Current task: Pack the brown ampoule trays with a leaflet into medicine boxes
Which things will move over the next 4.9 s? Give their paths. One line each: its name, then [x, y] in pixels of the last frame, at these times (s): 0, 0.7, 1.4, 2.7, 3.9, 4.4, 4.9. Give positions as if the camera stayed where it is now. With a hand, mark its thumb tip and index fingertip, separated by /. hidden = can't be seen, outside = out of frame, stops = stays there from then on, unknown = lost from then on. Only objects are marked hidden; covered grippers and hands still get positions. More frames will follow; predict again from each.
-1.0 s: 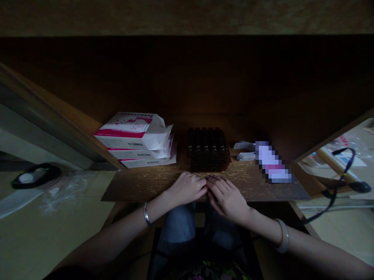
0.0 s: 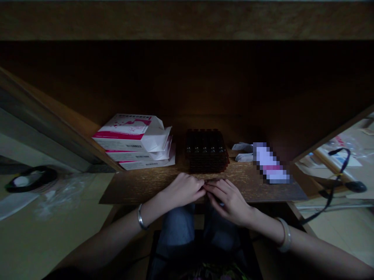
brown ampoule tray bunch: [205, 144] [205, 144] [210, 147] [207, 136] [212, 137] [213, 136] [219, 130]
left hand: [204, 189]/[199, 190] [204, 162]/[209, 140] [203, 161]/[207, 138] [199, 153]/[206, 130] [205, 152]/[201, 133] [204, 140]/[204, 134] [203, 147]/[204, 128]
right hand: [212, 197]/[202, 189] [217, 165]/[212, 139] [224, 158]/[210, 138] [233, 137]/[217, 124] [215, 152]/[216, 131] [220, 138]/[217, 134] [222, 148]/[225, 126]

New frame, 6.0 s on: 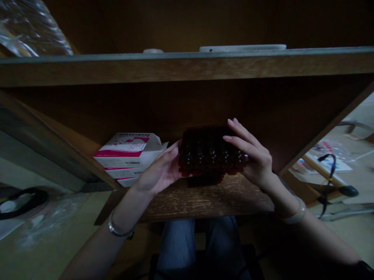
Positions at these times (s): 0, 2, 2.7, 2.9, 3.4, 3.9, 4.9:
brown ampoule tray bunch: [212, 151] [211, 154] [198, 142] [198, 142] [198, 144] [199, 143] [202, 153]
folded white leaflet: hidden hidden [238, 158] [238, 158] [239, 158] [238, 157] [220, 151]
left hand: [180, 151]/[192, 140] [192, 151]/[196, 147] [194, 152]/[186, 137] [193, 152]/[186, 137] [195, 152]/[187, 138] [195, 153]/[187, 138] [202, 158]/[194, 146]
right hand: [229, 153]/[226, 140] [232, 156]/[224, 151] [238, 150]/[233, 150] [244, 154]/[242, 159] [250, 160]/[245, 161] [249, 161]/[245, 162] [229, 146]/[226, 147]

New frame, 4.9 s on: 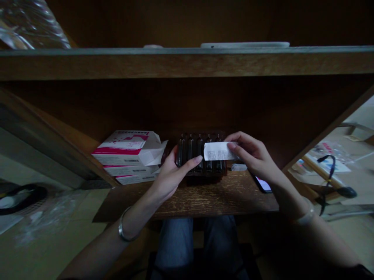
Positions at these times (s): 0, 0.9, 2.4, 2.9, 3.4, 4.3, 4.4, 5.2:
brown ampoule tray bunch: [201, 152] [200, 151] [212, 150] [227, 144] [230, 138] [222, 146] [219, 148] [217, 150]
folded white leaflet: [220, 151] [208, 153] [227, 155] [245, 143] [247, 144] [238, 152] [235, 154] [228, 153]
pink and white medicine box: [125, 146] [125, 146] [125, 146] [126, 149] [151, 150] [172, 153] [176, 156] [181, 162]
left hand: [201, 157]/[194, 145] [204, 158]/[190, 145] [201, 146]/[200, 138] [149, 164]/[155, 133] [173, 170]/[178, 131] [198, 164]/[199, 123] [202, 165]/[202, 126] [209, 172]/[204, 125]
right hand: [229, 145]/[226, 147] [215, 147]/[215, 148] [216, 163]/[212, 153] [230, 150]/[227, 141] [229, 149]/[229, 141] [221, 158]/[227, 140] [219, 162]/[224, 141] [215, 161]/[216, 148]

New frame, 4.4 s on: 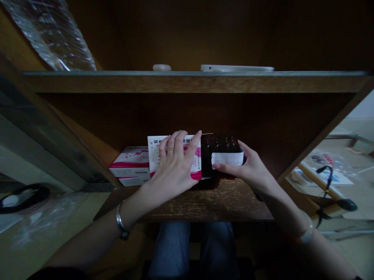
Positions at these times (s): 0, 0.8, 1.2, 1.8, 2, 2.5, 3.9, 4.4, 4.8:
brown ampoule tray bunch: [215, 154] [213, 155] [214, 153] [208, 146] [200, 144] hidden hidden hidden hidden
folded white leaflet: [227, 159] [222, 158] [219, 161] [211, 159] [204, 157] hidden hidden hidden hidden
pink and white medicine box: [175, 158] [177, 163] [183, 165] [184, 161] [183, 159] [190, 163] [205, 133] [202, 146] [200, 147]
left hand: [199, 170]/[200, 134] [206, 176]/[201, 133] [208, 176]/[205, 136] [211, 174]/[199, 129] [210, 174]/[195, 127] [209, 178]/[206, 147] [206, 128]/[209, 126] unknown
right hand: [213, 166]/[220, 148] [211, 166]/[213, 154] [207, 167]/[215, 145] [218, 158]/[213, 157] [221, 171]/[206, 155] [209, 166]/[211, 140] [216, 127]/[211, 121] [205, 138]/[202, 140] [206, 139]/[204, 137]

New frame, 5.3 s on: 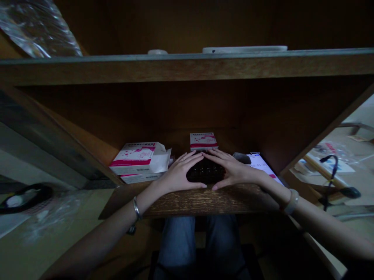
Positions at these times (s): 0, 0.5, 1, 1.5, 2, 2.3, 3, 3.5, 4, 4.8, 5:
brown ampoule tray bunch: [206, 168] [206, 167] [206, 162] [206, 157] [207, 154] [206, 151] [206, 149] [206, 159] [205, 161] [208, 164] [208, 163]
left hand: [204, 186]/[206, 157] [204, 179]/[205, 155] [205, 172]/[202, 155] [203, 165]/[191, 149] [199, 146]/[200, 146] [199, 149]/[199, 147] [210, 163]/[198, 144] [208, 170]/[194, 150] [210, 172]/[196, 152] [209, 176]/[198, 159] [209, 175]/[198, 158]
right hand: [214, 190]/[203, 154] [210, 182]/[203, 154] [213, 170]/[208, 152] [211, 165]/[211, 146] [213, 165]/[211, 144] [216, 163]/[222, 128] [212, 158]/[211, 137] [206, 171]/[213, 142] [213, 167]/[214, 145] [215, 172]/[216, 150] [215, 172]/[214, 152]

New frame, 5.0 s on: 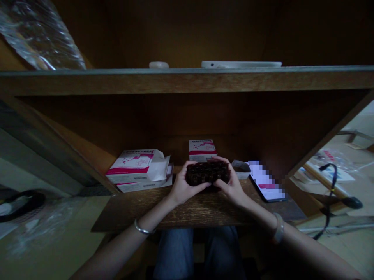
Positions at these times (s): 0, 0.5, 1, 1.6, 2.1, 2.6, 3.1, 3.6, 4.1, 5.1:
brown ampoule tray bunch: [207, 173] [204, 165] [206, 170] [204, 166] [203, 167] [204, 167] [204, 172] [206, 164] [209, 167] [211, 164]
left hand: [209, 184]/[198, 166] [207, 178]/[186, 158] [209, 183]/[192, 154] [207, 178]/[196, 156] [205, 179]/[198, 157] [206, 179]/[200, 159] [203, 162]/[205, 159] [205, 176]/[200, 155] [204, 182]/[206, 159] [201, 181]/[198, 155]
right hand: [215, 181]/[214, 161] [214, 172]/[225, 162] [214, 177]/[224, 163] [212, 171]/[221, 152] [209, 176]/[219, 157] [211, 175]/[220, 157] [212, 163]/[216, 158] [209, 181]/[212, 153] [216, 174]/[217, 157] [215, 173]/[217, 155]

